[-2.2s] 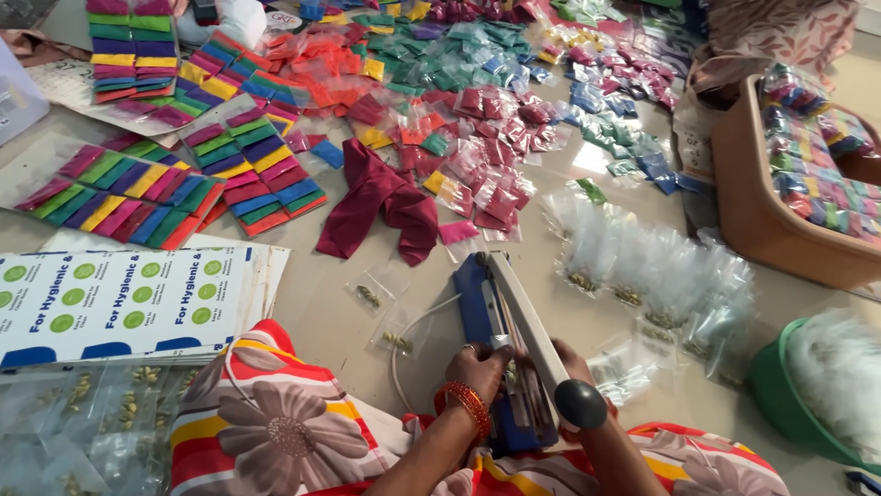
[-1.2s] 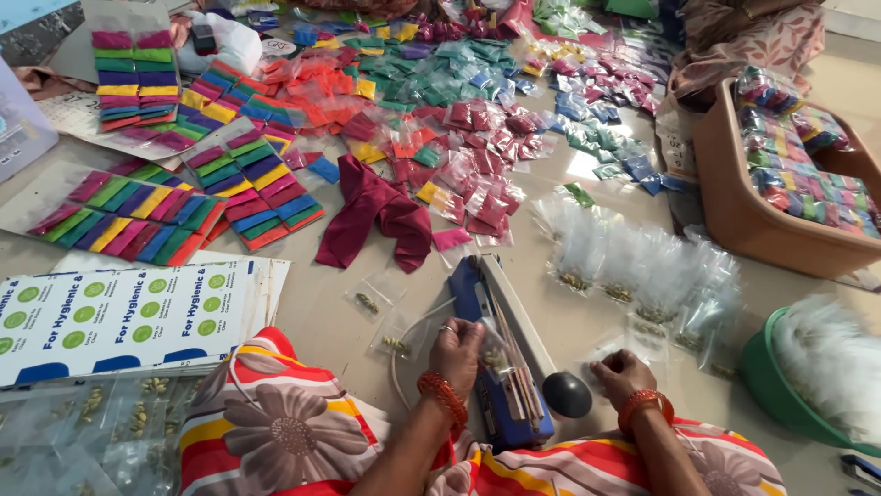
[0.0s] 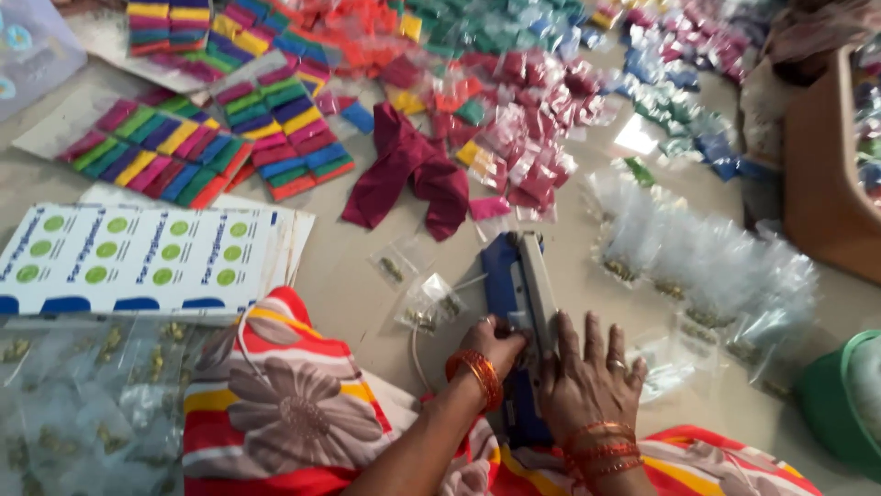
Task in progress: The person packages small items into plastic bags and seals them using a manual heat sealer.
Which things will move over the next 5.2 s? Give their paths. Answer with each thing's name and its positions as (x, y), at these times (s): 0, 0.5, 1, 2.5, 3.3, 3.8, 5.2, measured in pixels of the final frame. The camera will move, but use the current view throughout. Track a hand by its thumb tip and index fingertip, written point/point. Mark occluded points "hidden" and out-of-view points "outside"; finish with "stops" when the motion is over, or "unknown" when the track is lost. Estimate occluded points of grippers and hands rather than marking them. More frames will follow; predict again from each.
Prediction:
blue heat sealer with grey lever and black knob: (534, 324) (535, 330) (556, 325) (549, 327) (549, 327) (549, 327) (529, 320)
small clear bag of cardamom: (523, 331) (528, 350) (528, 350) (527, 342) (432, 299) (439, 301) (429, 298)
small clear bag of cardamom: hidden hidden hidden hidden (640, 360) (639, 366) (520, 333)
left hand: (525, 336)/(510, 335) (489, 325)/(488, 326) (496, 319)/(497, 320) (507, 317)/(506, 325) (460, 294)/(449, 291) (466, 298)/(415, 279) (494, 311)/(491, 315)
right hand: (540, 364)/(559, 307) (558, 352)/(582, 317) (614, 348)/(603, 336) (555, 312)/(560, 302) (619, 369)/(663, 365) (638, 360)/(657, 363) (531, 361)/(555, 312)

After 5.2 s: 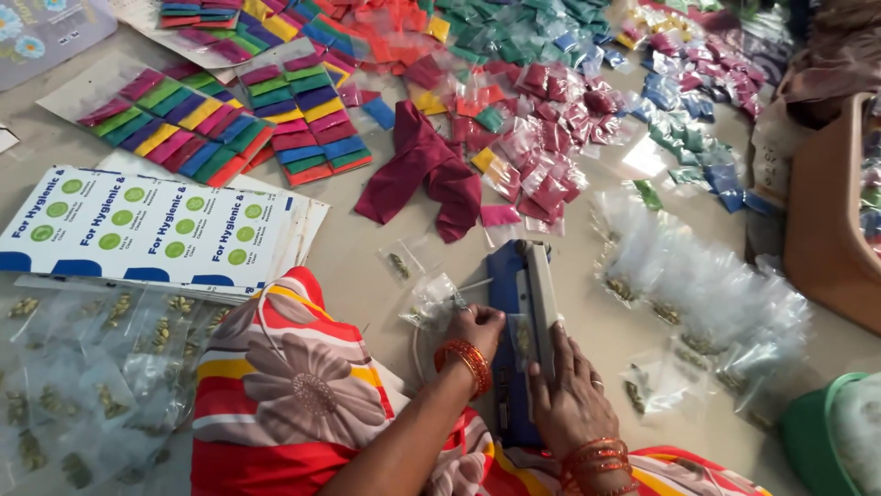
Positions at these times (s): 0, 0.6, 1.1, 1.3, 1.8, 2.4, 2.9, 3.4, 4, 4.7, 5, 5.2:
blue heat sealer with grey lever and black knob: (540, 327) (561, 337) (556, 325) (556, 325) (556, 325) (556, 325) (556, 325) (556, 325) (556, 325) (556, 325) (539, 316) (533, 316)
small clear bag of cardamom: (523, 338) (523, 338) (523, 338) (529, 340) (529, 338) (528, 338) (509, 312) (457, 294) hidden hidden hidden hidden
small clear bag of cardamom: hidden hidden hidden hidden hidden hidden hidden (638, 375) (635, 363) (532, 345) (527, 333) (518, 336)
left hand: (503, 316)/(499, 320) (497, 315)/(496, 313) (501, 310)/(492, 307) (503, 312)/(492, 309) (510, 322)/(504, 324) (508, 309)/(508, 316) (499, 306)/(501, 307) (476, 301)/(437, 287) (483, 311)/(441, 296) (531, 331)/(523, 336) (522, 329)/(516, 332) (523, 326)/(516, 328)
right hand: (538, 366)/(564, 322) (610, 344)/(593, 325) (554, 339)/(560, 330) (554, 325)/(556, 320) (580, 367)/(575, 349) (616, 346)/(614, 337) (633, 369)/(689, 368) (654, 360)/(657, 360) (623, 377)/(649, 385) (602, 331)/(600, 329) (542, 354)/(560, 308) (547, 355)/(562, 310)

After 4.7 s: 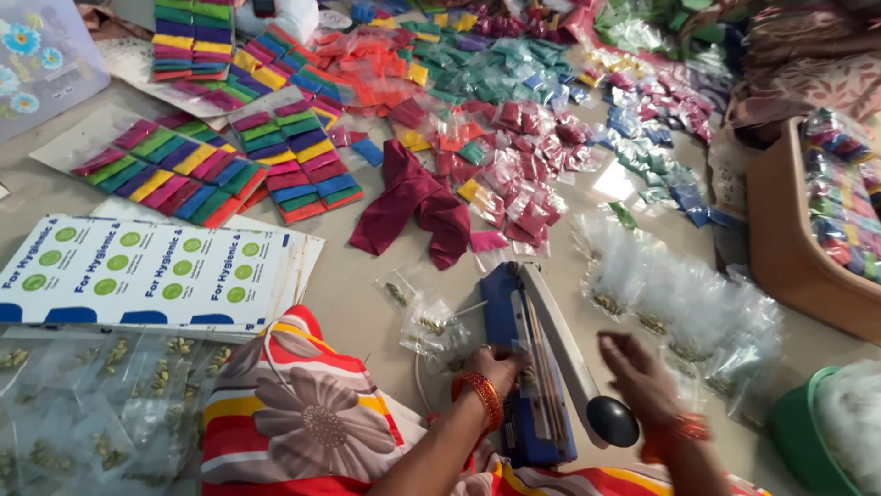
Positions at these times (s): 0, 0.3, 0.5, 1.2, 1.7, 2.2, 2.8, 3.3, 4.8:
blue heat sealer with grey lever and black knob: (555, 347) (538, 338) (531, 339) (553, 354) (547, 344) stops
small clear bag of cardamom: (530, 366) (524, 354) (515, 358) (531, 360) (529, 359) (528, 363) (530, 369) (461, 331) hidden
small clear bag of cardamom: hidden (639, 380) (639, 380) (639, 380) (639, 380) (639, 380) (625, 382) (595, 356) (530, 358)
left hand: (528, 352)/(520, 358) (519, 351)/(512, 354) (520, 348)/(513, 350) (488, 344)/(487, 342) (488, 338)/(487, 334) (504, 340)/(502, 345) (533, 339)/(526, 339) (484, 321)/(467, 312) (490, 334)/(492, 339)
right hand: (598, 348)/(595, 345) (543, 375)/(556, 328) (548, 376)/(558, 330) (593, 374)/(595, 332) (551, 358)/(552, 341) (560, 385)/(566, 370) (643, 372)/(650, 393) (615, 352)/(609, 354) (566, 379)/(578, 349)

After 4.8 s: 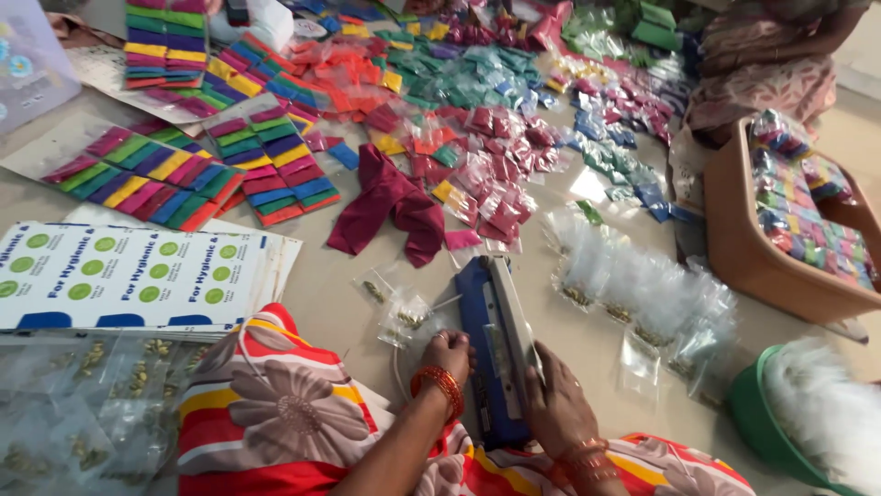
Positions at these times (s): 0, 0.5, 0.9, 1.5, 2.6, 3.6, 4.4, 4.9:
bunch of clear cardamom bags: (578, 273) (578, 273) (578, 273) (576, 280) (626, 353) stops
small clear bag of cardamom: hidden hidden hidden hidden (591, 368) (500, 345) stops
left hand: (464, 333)/(466, 338) (517, 364)/(475, 340) (509, 345)/(476, 335) (491, 328)/(478, 337) (498, 321)/(493, 324) (495, 346)/(489, 349) (454, 335)/(454, 339) (511, 357)/(466, 329)
right hand: (533, 369)/(544, 341) (604, 359)/(586, 356) (584, 315)/(620, 274) (577, 291)/(588, 281) (590, 366)/(612, 364) (532, 365)/(542, 331) (511, 365)/(548, 322) (588, 350)/(588, 343)

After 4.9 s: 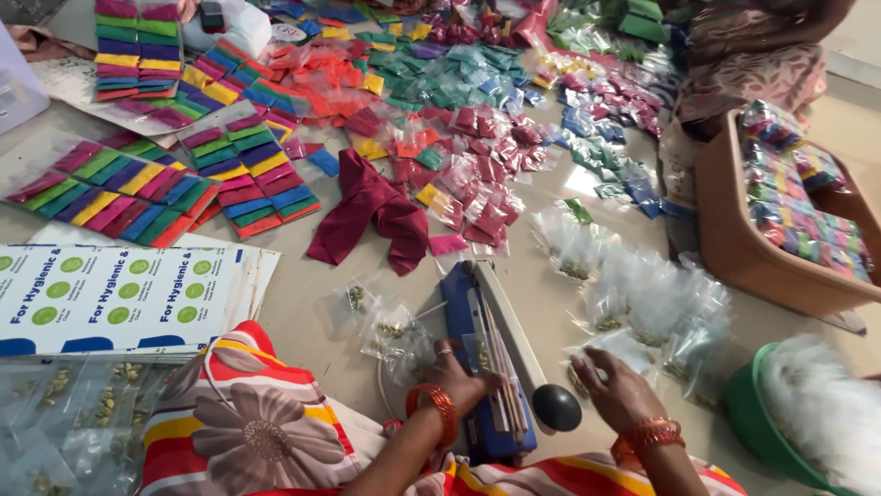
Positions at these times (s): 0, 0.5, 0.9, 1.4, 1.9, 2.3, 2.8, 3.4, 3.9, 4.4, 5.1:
small clear bag of cardamom: (485, 355) (486, 356) (490, 363) (493, 363) (294, 274) stops
small clear bag of cardamom: hidden (581, 377) (578, 372) (574, 374) (497, 364) (489, 363) (480, 361) (495, 354) (491, 358) (486, 361) (414, 342)
left hand: (500, 369)/(454, 341) (493, 343)/(447, 325) (481, 351)/(444, 334) (478, 339)/(465, 348) (476, 337)/(471, 356) (491, 354)/(481, 358) (473, 343)/(469, 349) (487, 358)/(463, 350) (499, 344)/(457, 321) (506, 387)/(460, 327) (432, 321)/(441, 332)
right hand: (578, 361)/(579, 352) (576, 386)/(612, 374) (588, 365)/(595, 367) (580, 366)/(577, 368) (534, 356)/(526, 357) (561, 345)/(557, 332) (503, 372)/(525, 328) (555, 361)/(555, 337) (581, 363)/(614, 352) (574, 364)/(613, 350) (576, 356)/(574, 358)

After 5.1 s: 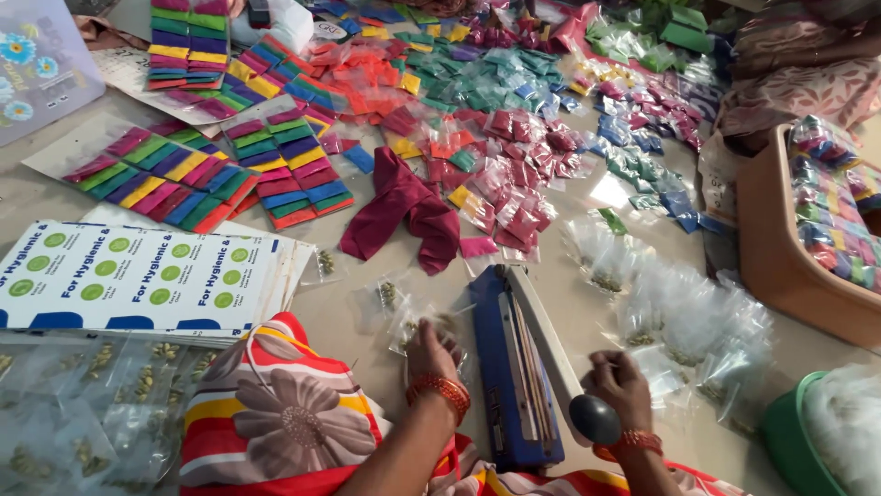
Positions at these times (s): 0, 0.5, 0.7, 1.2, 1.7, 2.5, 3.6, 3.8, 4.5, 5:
small clear bag of cardamom: (438, 335) (341, 289) stops
small clear bag of cardamom: (592, 369) (527, 366) (521, 371) (513, 360) (507, 361) (516, 354) (523, 367) (524, 366) (497, 325) (441, 345)
small clear bag of cardamom: hidden hidden hidden hidden hidden hidden (619, 376) (622, 374) (597, 377) (526, 369)
left hand: (456, 315)/(465, 327) (513, 337)/(511, 354) (521, 351)/(509, 356) (518, 350)/(508, 353) (497, 354)/(495, 353) (536, 376)/(492, 334) (528, 344)/(523, 354) (521, 332)/(509, 339) (503, 325)/(502, 328) (524, 358)/(510, 355)
right hand: (599, 361)/(597, 363) (568, 352)/(553, 354) (563, 356)/(548, 360) (544, 375)/(551, 347) (527, 377)/(558, 336) (652, 382)/(697, 390) (609, 381)/(625, 391) (602, 381)/(622, 360) (600, 373)/(602, 362) (546, 370)/(545, 352)

